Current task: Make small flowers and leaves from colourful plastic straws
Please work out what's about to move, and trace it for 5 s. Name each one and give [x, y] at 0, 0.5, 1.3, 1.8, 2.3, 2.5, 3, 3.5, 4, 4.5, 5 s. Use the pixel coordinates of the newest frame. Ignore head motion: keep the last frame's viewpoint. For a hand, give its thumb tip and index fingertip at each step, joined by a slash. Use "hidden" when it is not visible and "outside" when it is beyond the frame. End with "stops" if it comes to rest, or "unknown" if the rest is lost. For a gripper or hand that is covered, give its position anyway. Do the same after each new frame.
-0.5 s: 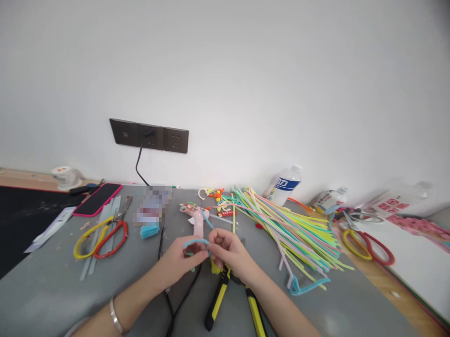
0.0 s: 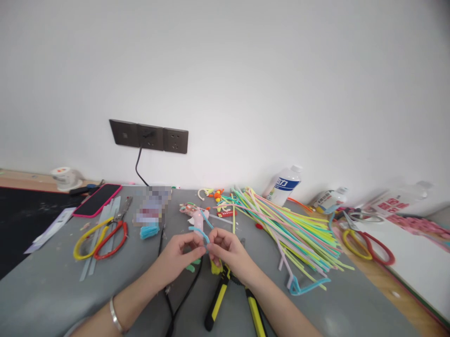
light blue pipe cleaner: [205, 239] [207, 242] [208, 246] [208, 246] [205, 238] [202, 238] [207, 249] [203, 243] [206, 242] [202, 238] [203, 243]
right hand: [204, 244]/[211, 248] [208, 243]/[212, 245] [209, 240]/[213, 243] [207, 244]/[211, 246] [209, 241]/[214, 241] [207, 244]/[211, 244] [206, 245]/[211, 247] [208, 244]/[212, 246] [212, 238]/[215, 241] [206, 249]/[210, 249] [208, 244]/[210, 248]

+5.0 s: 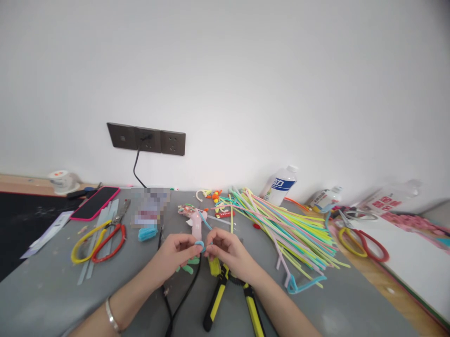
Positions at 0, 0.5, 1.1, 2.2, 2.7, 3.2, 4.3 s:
light blue pipe cleaner: [200, 244] [202, 248] [199, 252] [200, 244] [204, 265] [203, 238] [200, 240]
left hand: [205, 245]/[200, 258] [206, 248]/[194, 256] [203, 241]/[195, 254] [204, 241]/[200, 249] [208, 269]/[204, 275] [204, 239]/[203, 250] [204, 245]/[200, 251]
right hand: [206, 245]/[208, 248] [210, 249]/[212, 251] [206, 250]/[208, 252] [210, 245]/[212, 248] [204, 258]/[207, 257] [211, 243]/[214, 245] [203, 249]/[207, 253]

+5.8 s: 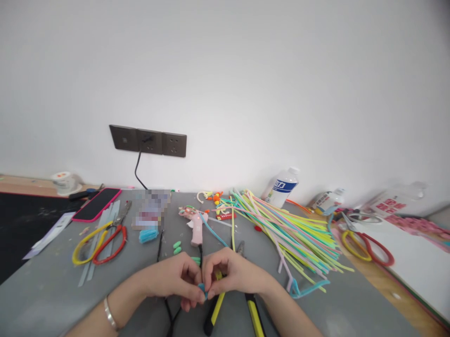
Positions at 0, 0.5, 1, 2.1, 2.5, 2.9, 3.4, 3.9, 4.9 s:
light blue pipe cleaner: [202, 288] [204, 273] [205, 294] [208, 263] [207, 264] [208, 268] [208, 261] [210, 263] [208, 259]
left hand: [206, 302]/[201, 301] [209, 286]/[201, 287] [210, 305]/[205, 304] [210, 262]/[205, 268] [208, 261]/[204, 270] [207, 266]/[200, 274] [207, 257]/[204, 267] [208, 269]/[208, 269] [209, 263]/[211, 266]
right hand: [208, 301]/[206, 287] [207, 284]/[208, 273] [210, 304]/[208, 293] [210, 263]/[211, 262] [209, 265]/[210, 264] [209, 277]/[204, 259] [209, 268]/[204, 254] [210, 270]/[207, 257] [208, 264]/[205, 255]

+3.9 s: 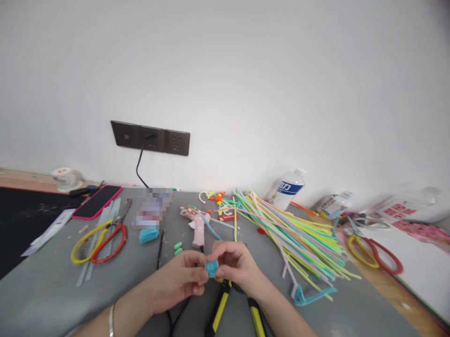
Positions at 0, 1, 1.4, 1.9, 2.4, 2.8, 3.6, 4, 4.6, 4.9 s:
light blue pipe cleaner: [212, 268] [211, 263] [210, 263] [208, 256] stops
left hand: [211, 274]/[211, 274] [212, 268]/[213, 270] [212, 262]/[214, 271] [209, 257]/[208, 264] [209, 255]/[207, 262] [210, 257]/[210, 262] [209, 262]/[209, 265] [209, 257]/[210, 264] [209, 256]/[209, 264] [209, 255]/[207, 266]
right hand: [213, 275]/[209, 260] [211, 268]/[207, 258] [209, 269]/[208, 259] [209, 265]/[208, 251] [209, 259]/[207, 253] [209, 262]/[207, 255] [211, 265]/[209, 259] [209, 261]/[209, 257] [208, 264]/[211, 255] [205, 275]/[204, 250]

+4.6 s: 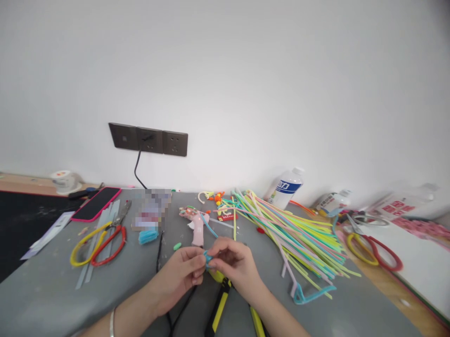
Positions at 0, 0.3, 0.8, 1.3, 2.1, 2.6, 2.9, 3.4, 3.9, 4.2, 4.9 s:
light blue pipe cleaner: [207, 257] [208, 259] [209, 258] [208, 256] [211, 253] [210, 258] [208, 262] [209, 263] [210, 264] [211, 258] [222, 237]
left hand: [208, 256]/[208, 265] [208, 255]/[206, 267] [206, 251]/[205, 264] [206, 252]/[199, 267] [208, 253]/[202, 265] [209, 259]/[211, 264] [210, 263]/[218, 263] [210, 264]/[217, 266] [210, 264]/[216, 271] [205, 248]/[210, 262] [207, 246]/[212, 257]
right hand: [207, 265]/[210, 256] [205, 275]/[203, 251] [206, 267]/[203, 253] [203, 266]/[204, 253] [206, 263]/[210, 254] [209, 265]/[208, 257] [208, 271]/[203, 257] [208, 271]/[203, 256] [208, 270]/[204, 261] [210, 259]/[209, 254] [220, 239]/[219, 237]

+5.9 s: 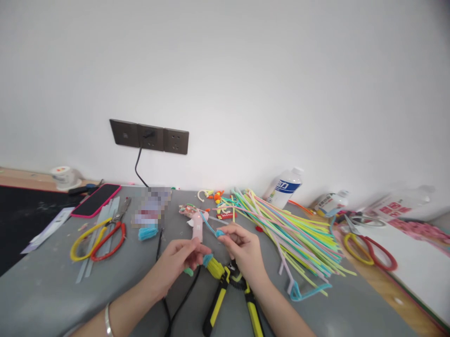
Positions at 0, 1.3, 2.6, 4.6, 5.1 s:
light blue pipe cleaner: [220, 234] [225, 226] [207, 244] [206, 249] [203, 249]
yellow and blue pipe cleaner craft piece: [214, 266] [213, 259] [205, 261] [202, 263] [196, 260]
left hand: [204, 238]/[211, 254] [210, 267]/[212, 252] [210, 255]/[208, 231] [210, 254]/[204, 230] [202, 251]/[199, 228]
right hand: [218, 235]/[218, 234] [228, 226]/[218, 228] [211, 235]/[201, 239] [208, 252]/[205, 247] [202, 255]/[200, 247]

